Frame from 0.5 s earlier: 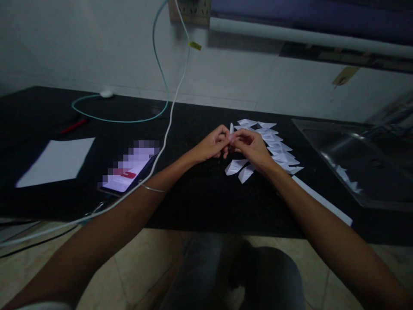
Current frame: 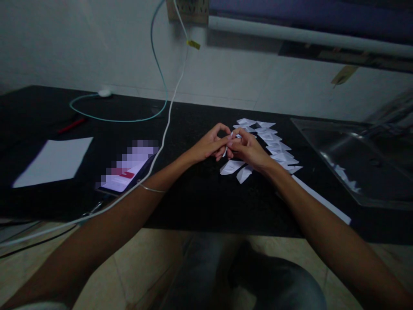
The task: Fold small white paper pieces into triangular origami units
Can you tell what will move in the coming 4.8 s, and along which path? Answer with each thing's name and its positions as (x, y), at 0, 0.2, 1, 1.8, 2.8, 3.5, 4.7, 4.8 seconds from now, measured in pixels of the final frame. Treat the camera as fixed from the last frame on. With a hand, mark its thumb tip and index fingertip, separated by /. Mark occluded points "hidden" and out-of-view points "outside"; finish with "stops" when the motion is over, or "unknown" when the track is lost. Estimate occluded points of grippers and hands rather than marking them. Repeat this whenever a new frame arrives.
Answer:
white origami unit: (230, 142) (230, 142) (223, 135) (227, 136) (225, 140) (231, 136) (232, 143) (232, 142)
left hand: (234, 137)/(230, 137) (234, 137)/(230, 144) (227, 127)/(220, 136) (230, 130)/(225, 140) (226, 140)/(228, 138) (229, 142)/(231, 127) (237, 138)/(225, 157) (237, 138)/(226, 156)
right hand: (226, 144)/(233, 138) (225, 144)/(233, 138) (225, 149)/(230, 155) (225, 149)/(231, 158) (230, 142)/(232, 149) (236, 141)/(230, 141) (230, 134)/(230, 140) (230, 133)/(230, 139)

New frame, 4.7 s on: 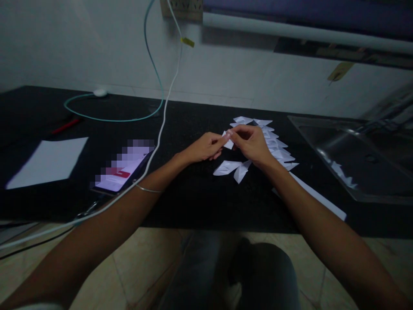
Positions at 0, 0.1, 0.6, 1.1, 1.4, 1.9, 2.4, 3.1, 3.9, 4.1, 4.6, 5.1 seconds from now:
white origami unit: (228, 140) (228, 140) (231, 132) (230, 131) (232, 133) (226, 133) (225, 132) (227, 134) (232, 121) (237, 119) (225, 122) (224, 125)
left hand: (233, 135)/(221, 155) (233, 136)/(222, 154) (230, 132)/(222, 144) (231, 132)/(229, 140) (232, 135)/(225, 141) (224, 138)/(223, 141) (229, 135)/(226, 141) (229, 128)/(223, 138) (220, 114)/(222, 123) (219, 114)/(220, 120) (220, 113)/(225, 124) (227, 118)/(223, 136)
right hand: (226, 131)/(226, 138) (225, 130)/(226, 137) (231, 125)/(237, 141) (228, 124)/(232, 141) (229, 127)/(235, 140) (228, 127)/(233, 145) (228, 126)/(231, 144) (227, 129)/(233, 145) (244, 116)/(242, 135) (246, 114)/(245, 130) (236, 120)/(237, 128) (234, 124)/(236, 130)

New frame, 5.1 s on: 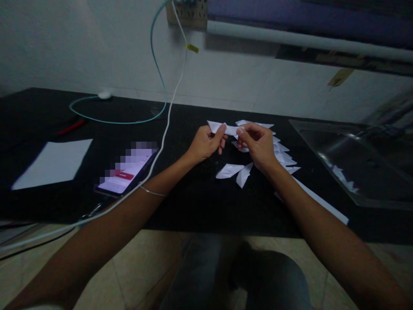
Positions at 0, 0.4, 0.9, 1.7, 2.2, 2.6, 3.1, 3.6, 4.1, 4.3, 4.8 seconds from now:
white origami unit: (226, 129) (227, 129) (226, 129) (226, 140) (227, 141) (225, 138) (221, 119) stops
white origami unit: (229, 171) (229, 171) (229, 171) (229, 171) (229, 171) (229, 171) (229, 171) (229, 171) (229, 171) (231, 166) (235, 159)
white origami unit: (244, 176) (244, 176) (244, 176) (244, 176) (244, 176) (244, 176) (244, 176) (244, 176) (241, 177) (238, 173) (248, 161)
left hand: (230, 122)/(225, 140) (227, 119)/(226, 140) (222, 125)/(223, 129) (227, 136)/(229, 144) (227, 135)/(226, 148) (226, 132)/(227, 143) (218, 128)/(217, 138) (217, 127)/(217, 140) (233, 145)/(225, 154) (230, 143)/(223, 154) (237, 166)/(243, 158)
right hand: (236, 128)/(238, 134) (236, 127)/(237, 134) (236, 134)/(233, 130) (230, 144)/(227, 142) (230, 142)/(229, 141) (228, 140)/(224, 141) (226, 114)/(225, 115) (228, 117)/(227, 113) (245, 177)/(234, 171) (241, 175)/(235, 169) (251, 163)/(249, 161)

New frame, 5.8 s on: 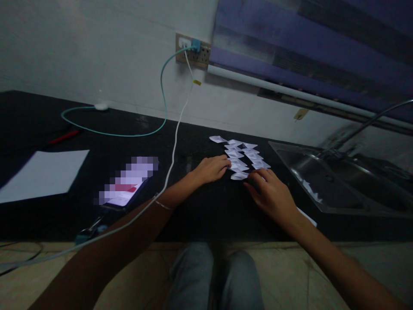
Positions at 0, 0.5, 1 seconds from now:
white paper strip: (302, 215) (288, 211) (290, 210)
left hand: (225, 168)/(229, 169) (229, 169)/(233, 159) (227, 168)/(230, 162)
right hand: (249, 185)/(247, 180) (288, 221)/(280, 211) (297, 226)/(278, 212)

